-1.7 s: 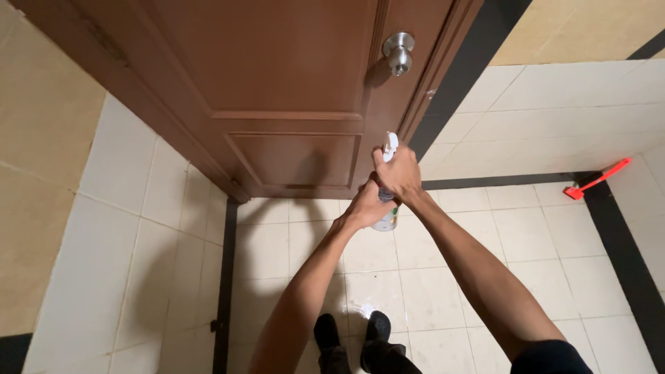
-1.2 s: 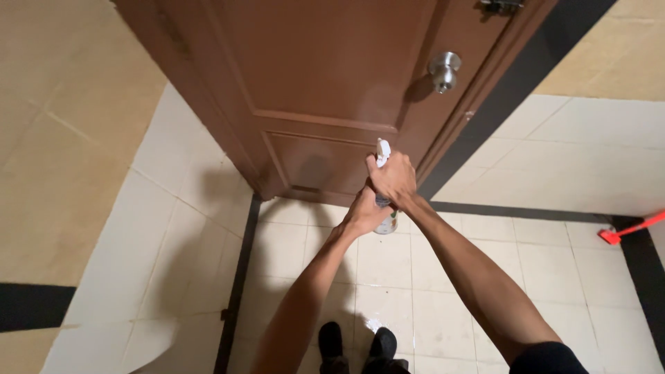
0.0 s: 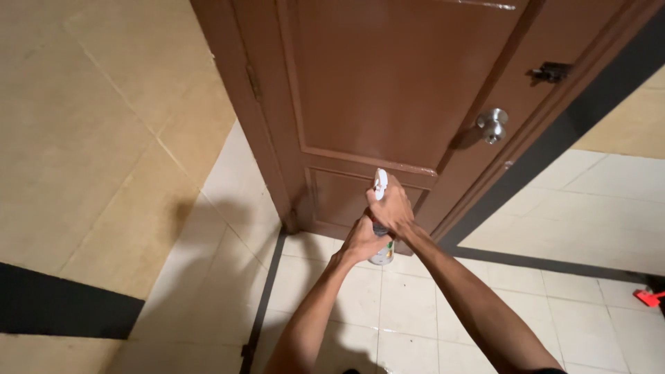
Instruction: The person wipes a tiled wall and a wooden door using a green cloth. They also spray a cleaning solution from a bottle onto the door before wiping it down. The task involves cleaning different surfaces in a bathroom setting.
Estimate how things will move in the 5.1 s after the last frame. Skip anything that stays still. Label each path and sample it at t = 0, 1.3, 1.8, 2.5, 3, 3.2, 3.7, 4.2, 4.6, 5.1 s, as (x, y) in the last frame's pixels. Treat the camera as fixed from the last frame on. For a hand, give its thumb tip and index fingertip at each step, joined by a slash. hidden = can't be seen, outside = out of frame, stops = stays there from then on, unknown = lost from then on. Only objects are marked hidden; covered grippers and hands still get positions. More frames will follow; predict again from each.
clear spray bottle with white trigger: (380, 222) (338, 227) (340, 232) (356, 250) (376, 255) (386, 265) (422, 274) (497, 288) (538, 303) (513, 281)
left hand: (394, 235)/(383, 208) (351, 235)/(343, 214) (354, 240)/(339, 214) (371, 258)/(357, 234) (390, 267)/(380, 241) (400, 275)/(394, 252) (437, 286)/(422, 260) (516, 302)/(501, 276) (562, 318)/(543, 287) (529, 295)/(514, 267)
right hand: (371, 190)/(380, 180) (318, 197)/(327, 198) (323, 202)/(329, 200) (342, 217)/(349, 221) (366, 222)/(370, 226) (375, 230)/(380, 232) (416, 238)/(419, 240) (495, 251)/(490, 251) (531, 264)/(531, 273) (506, 245)/(507, 239)

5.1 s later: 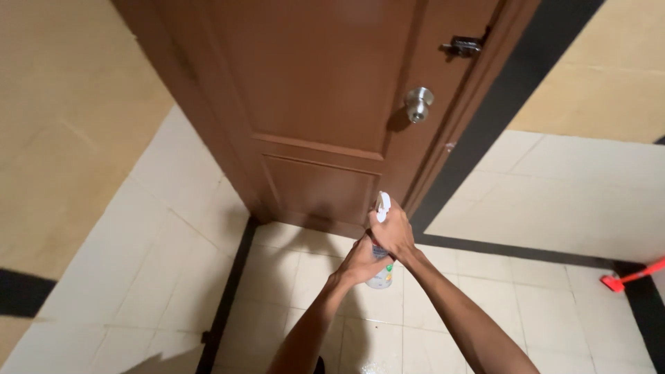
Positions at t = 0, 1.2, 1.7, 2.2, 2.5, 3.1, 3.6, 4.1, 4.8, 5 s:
clear spray bottle with white trigger: (381, 246) (214, 179) (157, 154) (115, 153) (88, 157) (41, 221) outside outside outside outside
left hand: (393, 259)/(386, 233) (265, 196)/(260, 171) (219, 174)/(208, 147) (183, 170)/(167, 150) (155, 172)/(141, 152) (118, 212)/(91, 209) (65, 309)/(46, 308) outside outside outside
right hand: (373, 212)/(379, 206) (234, 154)/(245, 144) (186, 139)/(193, 125) (141, 145)/(163, 131) (125, 155)/(135, 141) (77, 215)/(85, 208) (31, 314)/(38, 301) outside outside outside

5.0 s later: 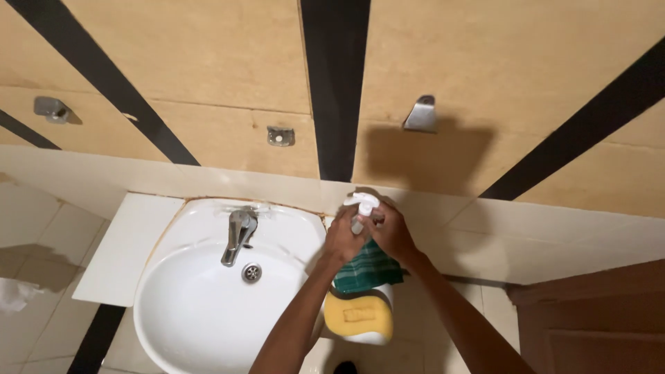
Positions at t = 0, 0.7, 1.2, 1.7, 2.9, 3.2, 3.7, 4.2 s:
clear spray bottle with white trigger: (361, 219) (358, 213) (360, 215) (359, 215) (354, 197) stops
green plaid cloth: (368, 269) (368, 269) (368, 269) (368, 269) (362, 247) (356, 233) (359, 233) (390, 232)
left hand: (367, 222)/(358, 205) (363, 215)/(357, 200) (361, 221)/(356, 202) (360, 223)/(355, 202) (351, 242)/(336, 220) (361, 256)/(342, 223) (347, 250)/(348, 231) (375, 243)/(386, 223)
right hand: (360, 218)/(365, 204) (357, 211)/(358, 197) (361, 214)/(365, 211) (359, 214)/(359, 203) (367, 242)/(369, 221) (367, 257)/(365, 225) (375, 250)/(364, 231) (410, 254)/(406, 221)

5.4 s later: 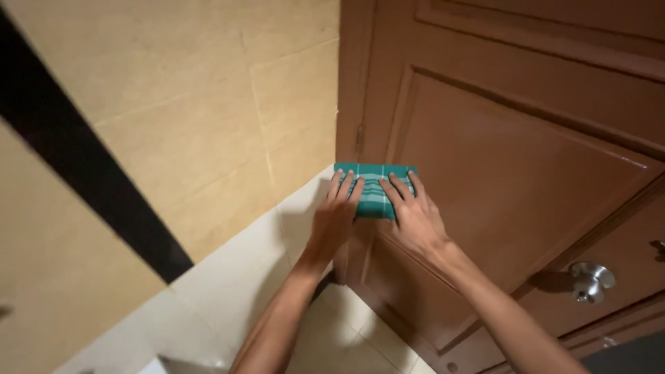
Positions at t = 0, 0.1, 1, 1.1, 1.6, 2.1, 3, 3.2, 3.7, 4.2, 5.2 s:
green plaid cloth: (374, 190) (376, 177) (419, 71) (421, 59) (439, 2) outside (442, 72) (440, 76) (471, 69) outside outside
left hand: (351, 206)/(361, 179) (352, 190)/(363, 166) (385, 84)/(406, 58) (386, 75)/(408, 48) (398, 26)/outside (415, 10)/outside (415, 83)/(430, 55) (413, 89)/(429, 60) (444, 70)/(455, 52) outside (641, 39)/outside
right hand: (393, 219)/(384, 180) (385, 209)/(385, 168) (443, 94)/(429, 57) (446, 79)/(431, 46) (465, 19)/outside (468, 23)/outside (457, 87)/(452, 54) (459, 89)/(452, 57) (489, 82)/(484, 54) (522, 2)/outside outside

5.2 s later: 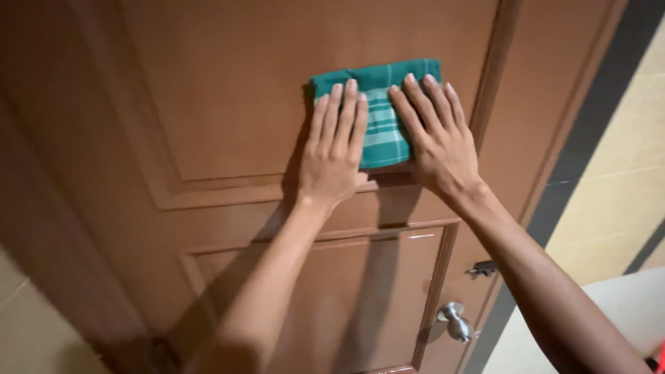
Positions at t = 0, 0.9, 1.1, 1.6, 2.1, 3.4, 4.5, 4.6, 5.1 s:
green plaid cloth: (379, 114) (325, 136) (284, 143) (299, 147) (406, 134) (257, 145) (502, 102) (513, 96) (504, 116)
left hand: (367, 149)/(360, 94) (286, 152)/(299, 117) (246, 167)/(256, 128) (271, 177)/(274, 138) (381, 160)/(386, 116) (227, 176)/(227, 135) (473, 119)/(479, 84) (488, 111)/(495, 75) (469, 138)/(488, 97)
right hand: (411, 132)/(396, 88) (353, 159)/(341, 114) (323, 163)/(296, 120) (337, 154)/(308, 122) (442, 144)/(420, 109) (299, 155)/(266, 119) (538, 112)/(523, 77) (547, 104)/(538, 69) (529, 134)/(522, 92)

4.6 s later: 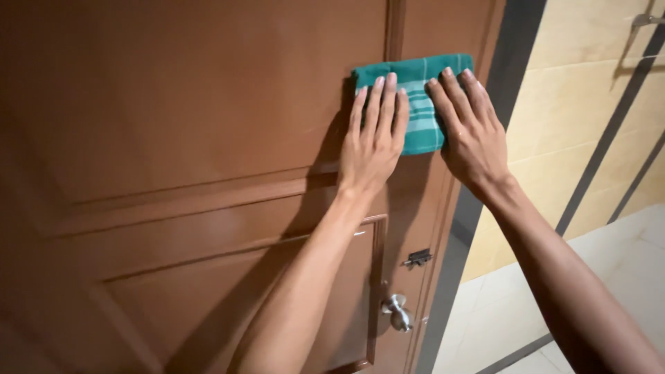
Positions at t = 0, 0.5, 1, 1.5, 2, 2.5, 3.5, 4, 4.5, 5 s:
green plaid cloth: (416, 106) (410, 124) (410, 175) (409, 158) (345, 129) (269, 171) (341, 176) (198, 203) (163, 215) (289, 194)
left hand: (395, 120)/(397, 87) (381, 146)/(393, 106) (386, 196)/(395, 160) (383, 170)/(395, 139) (311, 144)/(323, 110) (232, 193)/(241, 157) (313, 188)/(322, 158) (153, 223)/(165, 187) (126, 251)/(132, 205) (259, 217)/(264, 181)
right hand: (445, 113)/(433, 81) (434, 140)/(423, 102) (436, 197)/(424, 154) (431, 179)/(427, 138) (370, 141)/(355, 101) (306, 194)/(274, 146) (369, 196)/(353, 155) (244, 228)/(203, 179) (211, 222)/(167, 189) (324, 202)/(296, 169)

